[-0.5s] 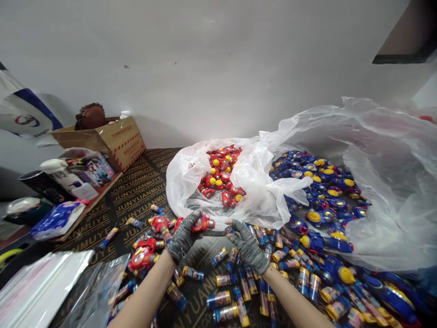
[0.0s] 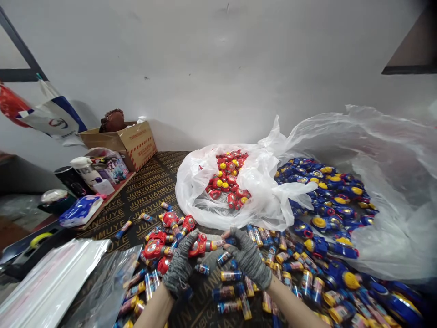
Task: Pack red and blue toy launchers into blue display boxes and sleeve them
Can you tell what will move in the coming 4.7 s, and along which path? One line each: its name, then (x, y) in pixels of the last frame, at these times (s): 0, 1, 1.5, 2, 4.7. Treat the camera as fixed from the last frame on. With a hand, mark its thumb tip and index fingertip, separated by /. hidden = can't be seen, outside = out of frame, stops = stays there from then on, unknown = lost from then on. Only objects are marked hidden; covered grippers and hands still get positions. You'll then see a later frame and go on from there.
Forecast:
red toy launcher: (199, 244) (197, 265) (190, 237) (185, 220) (185, 220)
blue tube with yellow cap: (217, 244) (217, 269) hidden hidden hidden
left hand: (198, 232)/(200, 236) (198, 253)/(199, 252) unknown
right hand: (226, 244)/(223, 237) (213, 270)/(215, 283) (219, 260)/(219, 254) (237, 245)/(235, 240) (245, 238)/(244, 229)

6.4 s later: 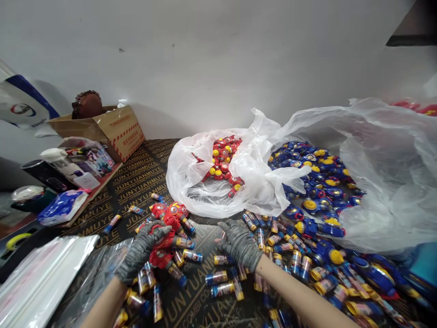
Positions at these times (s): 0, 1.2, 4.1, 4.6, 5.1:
red toy launcher: hidden hidden (211, 221) (207, 227) (202, 234)
red toy launcher: hidden (219, 183) (202, 207) stops
blue tube with yellow cap: hidden hidden (233, 228) (225, 235) (225, 249)
left hand: (172, 229)/(171, 229) (225, 179)/(220, 175) (214, 210)/(217, 217) unknown
right hand: (215, 240)/(218, 227) (217, 236)/(229, 224) (230, 229)/(231, 221) (228, 242)/(223, 232) (223, 239)/(218, 257)

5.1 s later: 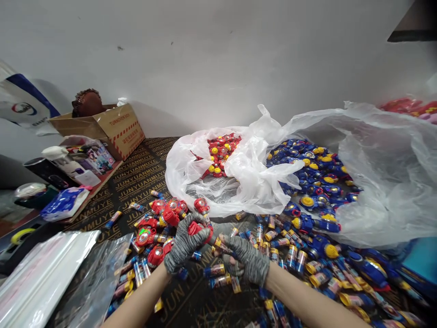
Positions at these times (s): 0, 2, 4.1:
red toy launcher: (199, 230) (172, 218) hidden
blue tube with yellow cap: (223, 245) (184, 232) hidden
blue toy launcher: hidden (294, 211) (335, 268)
left hand: (209, 228)/(206, 227) (287, 213)/(296, 211) (337, 247)/(330, 246)
right hand: (220, 234)/(215, 252) (272, 244)/(267, 234) unknown

